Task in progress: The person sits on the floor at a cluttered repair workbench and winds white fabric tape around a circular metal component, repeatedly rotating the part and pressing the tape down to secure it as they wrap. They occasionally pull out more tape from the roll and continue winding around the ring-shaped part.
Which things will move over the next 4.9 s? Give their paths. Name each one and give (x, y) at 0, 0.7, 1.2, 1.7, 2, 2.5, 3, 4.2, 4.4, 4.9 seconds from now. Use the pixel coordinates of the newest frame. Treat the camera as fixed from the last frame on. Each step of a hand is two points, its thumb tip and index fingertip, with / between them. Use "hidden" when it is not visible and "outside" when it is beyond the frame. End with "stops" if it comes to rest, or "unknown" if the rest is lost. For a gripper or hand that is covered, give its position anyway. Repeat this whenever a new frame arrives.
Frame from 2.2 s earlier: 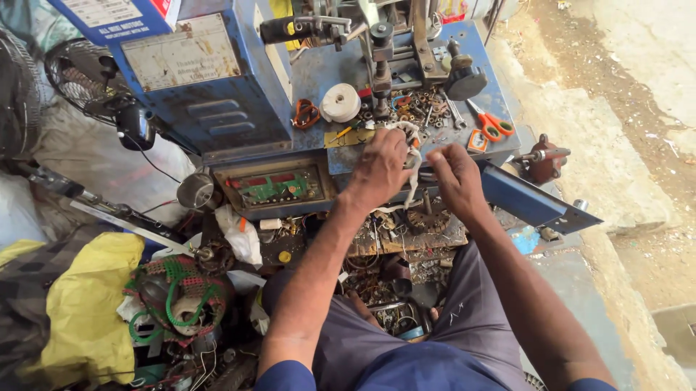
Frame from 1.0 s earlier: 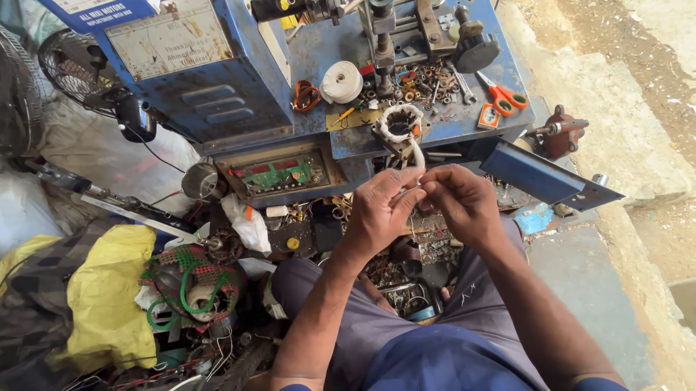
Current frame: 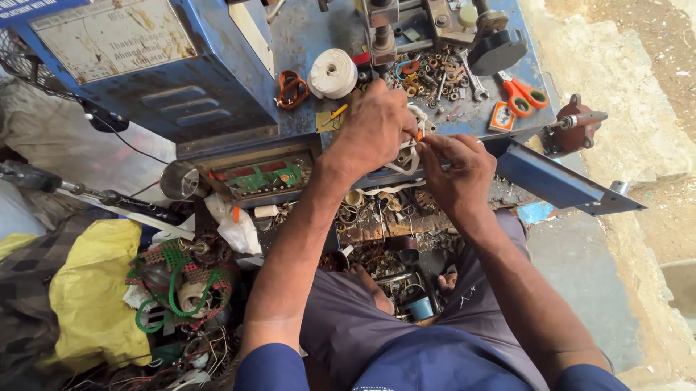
white fabric tape strip: (409, 163) (393, 154) (402, 156) (395, 155) (394, 156) (398, 154) (388, 142) (421, 169) (421, 158) (416, 168)
left hand: (407, 132)/(412, 134) (398, 166)/(390, 131) (406, 176)/(401, 167) (410, 172)/(402, 161) (405, 173)/(399, 163) (410, 166)/(409, 155) (396, 153)/(392, 149) (403, 147)/(397, 143) stops
right hand: (423, 145)/(427, 137) (418, 168)/(407, 155) (412, 167)/(414, 158) (415, 165)/(416, 159) (417, 163)/(420, 158) (419, 159)/(416, 151) (416, 149)/(416, 142) (444, 205)/(455, 207) (474, 211)/(481, 215) (420, 152)/(424, 152)

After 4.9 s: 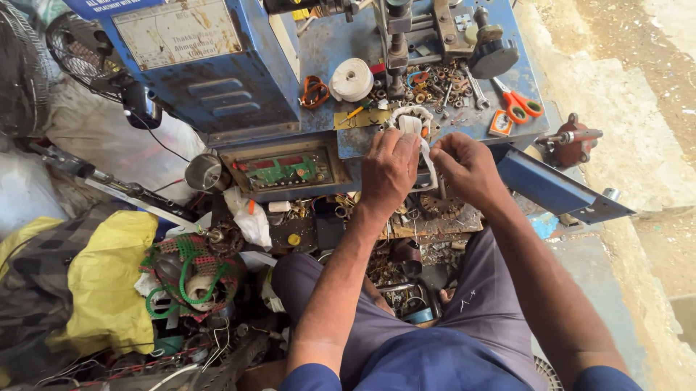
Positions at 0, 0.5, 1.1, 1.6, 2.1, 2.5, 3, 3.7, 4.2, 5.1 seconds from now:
white fabric tape strip: (428, 165) (435, 168) (425, 168) (430, 187) (420, 183) (427, 179) (430, 181) (460, 192) (419, 154) (408, 145)
left hand: (420, 143)/(414, 137) (420, 144)/(416, 134) (420, 143)/(412, 143) (420, 143)/(415, 133) (421, 174)/(433, 165) (418, 157)/(421, 148) (415, 160)/(417, 151) (456, 201)/(453, 191) (452, 192)/(453, 177) (399, 129)/(397, 125)
right hand: (433, 152)/(436, 153) (436, 154)/(433, 159) (447, 177)/(457, 160) (429, 160)/(432, 171) (437, 153)/(431, 139) (437, 159)/(430, 152) (448, 164)/(433, 149) (488, 184)/(484, 181) (453, 185)/(456, 193) (441, 137)/(421, 128)

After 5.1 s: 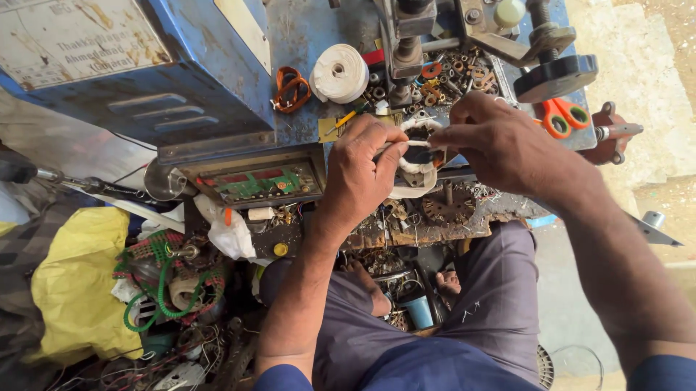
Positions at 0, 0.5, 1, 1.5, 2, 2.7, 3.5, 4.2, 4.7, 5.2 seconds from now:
tape-wrapped metal stator ring: (420, 147) (428, 145) (429, 142) (428, 138) (428, 138) (428, 138) (428, 138) (415, 130) (423, 124) (419, 130)
white fabric tape strip: (413, 163) (423, 176) (421, 176) (429, 161) (433, 167) (439, 157) (425, 136) (521, 200) (455, 170) (424, 176)
left hand: (403, 143)/(400, 139) (412, 144)/(412, 142) (428, 152)/(427, 151) (434, 169)/(423, 130) (449, 186)/(443, 148) (445, 171)/(436, 140) (444, 166)/(438, 155) (443, 154)/(432, 146) (438, 175)/(426, 159) (413, 183)/(424, 140)
right hand: (458, 149)/(431, 138) (463, 170)/(464, 158) (445, 166)/(453, 160) (456, 185)/(465, 160) (443, 177)/(451, 170) (452, 166)/(458, 157) (441, 161)/(433, 143) (616, 239)/(596, 244) (472, 196)/(473, 182) (434, 205)/(426, 199)

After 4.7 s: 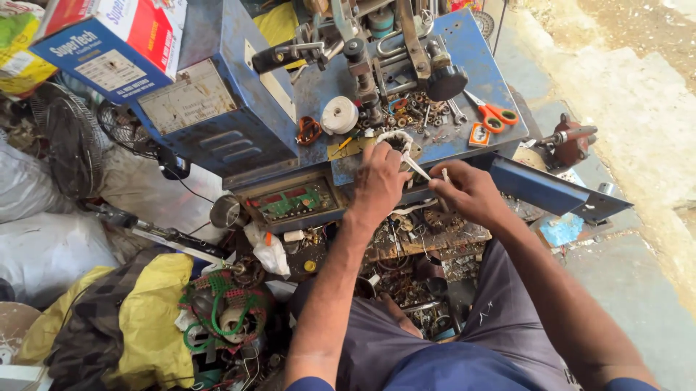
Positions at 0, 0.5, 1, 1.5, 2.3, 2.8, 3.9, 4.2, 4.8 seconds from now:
white fabric tape strip: (419, 169) (402, 180) (400, 190) (392, 181) (384, 171) (385, 165) (390, 147) stops
left hand: (409, 175)/(397, 165) (387, 175)/(386, 145) (396, 164)/(389, 140) (391, 197)/(408, 190) (403, 192)/(400, 182) (378, 152)/(376, 154) (390, 143)/(399, 117) (396, 163)/(396, 160) (408, 182)/(409, 170)
right hand: (433, 184)/(435, 177) (412, 197)/(408, 198) (403, 209)/(402, 209) (398, 197)/(392, 184) (411, 182)/(416, 188) (399, 172)/(395, 164) (398, 147)/(407, 135) stops

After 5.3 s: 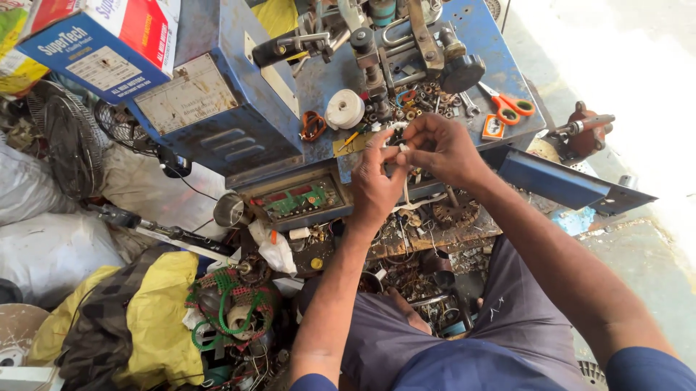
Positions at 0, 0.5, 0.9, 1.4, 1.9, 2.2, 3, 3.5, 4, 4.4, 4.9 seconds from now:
tape-wrapped metal stator ring: (396, 139) (396, 139) (396, 139) (396, 139) (396, 139) (400, 142) (403, 140) (408, 140) (412, 141) (414, 135) (403, 136)
white fabric tape strip: (403, 161) (404, 166) (405, 164) (405, 162) (420, 188) (446, 179) (443, 129) (452, 129) (451, 125) (431, 135) (428, 127)
left hand: (412, 159)/(391, 131) (407, 159)/(384, 129) (403, 138)/(385, 114) (420, 177)/(409, 189) (442, 221)/(429, 224) (415, 170)/(410, 151) (412, 141)/(413, 124) (422, 132)/(421, 111) (426, 138)/(442, 117) (418, 138)/(434, 121) (410, 132)/(421, 110)
right hand: (402, 157)/(407, 138) (411, 161)/(416, 144) (415, 152)/(425, 135) (416, 158)/(411, 148) (414, 170)/(404, 151) (421, 165)/(419, 156) (442, 134)/(436, 150) (448, 134)/(439, 151) (447, 133)/(438, 149) (417, 164)/(423, 119) (413, 167)/(424, 117)

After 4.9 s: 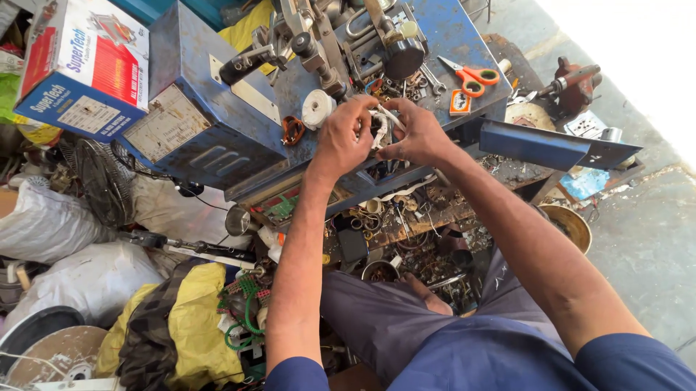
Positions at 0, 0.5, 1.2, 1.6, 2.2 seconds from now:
tape-wrapped metal stator ring: (377, 128) (391, 135) stops
white fabric tape strip: (387, 117) (394, 120) (404, 123) (401, 124) (397, 124)
left hand: (368, 127)/(372, 103) (388, 135)/(418, 103) (383, 123)/(407, 96) (382, 127)/(393, 105) (375, 124)/(388, 103)

